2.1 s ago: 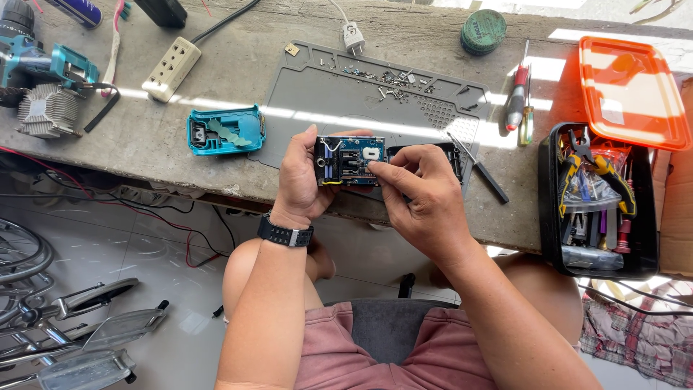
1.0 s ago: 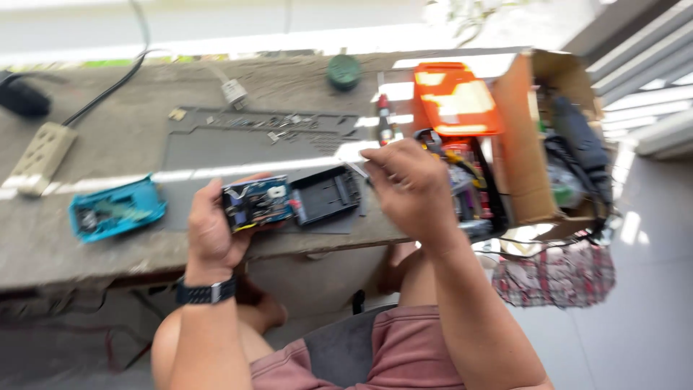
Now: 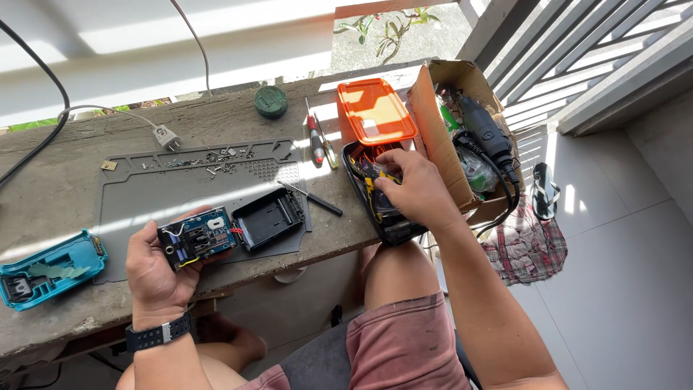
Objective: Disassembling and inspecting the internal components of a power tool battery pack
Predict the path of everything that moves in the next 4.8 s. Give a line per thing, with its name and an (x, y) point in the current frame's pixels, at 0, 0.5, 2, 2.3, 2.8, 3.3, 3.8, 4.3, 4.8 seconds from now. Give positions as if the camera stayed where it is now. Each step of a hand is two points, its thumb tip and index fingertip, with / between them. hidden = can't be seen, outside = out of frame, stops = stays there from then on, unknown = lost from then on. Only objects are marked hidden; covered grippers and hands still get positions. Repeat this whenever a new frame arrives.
orange plastic lid: (376, 110) (376, 110) (376, 110) (376, 110) (376, 110) (376, 110) (386, 100) stops
large yellow and black pliers: (370, 178) (418, 163) (387, 178) (387, 178) (389, 177) (435, 148) hidden hidden hidden
clear plastic bag of parts: (383, 203) (414, 190) (399, 184) (399, 184) (399, 184) (399, 184) (399, 184) (396, 185) (426, 169)
right hand: (377, 183)/(377, 161) (415, 166)/(408, 150) (353, 215)/(348, 189) (364, 202)/(360, 179) (354, 204)/(354, 174) (435, 147)/(432, 141) (407, 156)/(419, 160) (392, 199)/(403, 179) (427, 157)/(438, 152)

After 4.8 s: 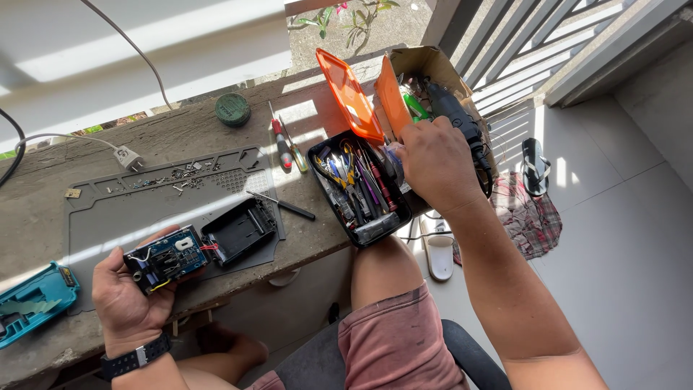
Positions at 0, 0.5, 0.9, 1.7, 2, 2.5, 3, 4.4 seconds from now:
orange plastic lid: (350, 95) (323, 78) (317, 116) (326, 104) stops
small yellow-handled cutters: (344, 173) (344, 173) (344, 173) (344, 173) (338, 162) (382, 127) stops
right hand: (396, 152)/(408, 145) (346, 108)/(355, 111) (361, 92)/(356, 94) (352, 139)/(351, 142) (342, 198)/(344, 180) (384, 142)/(389, 135) (379, 196)/(387, 192) (371, 212)/(386, 200)

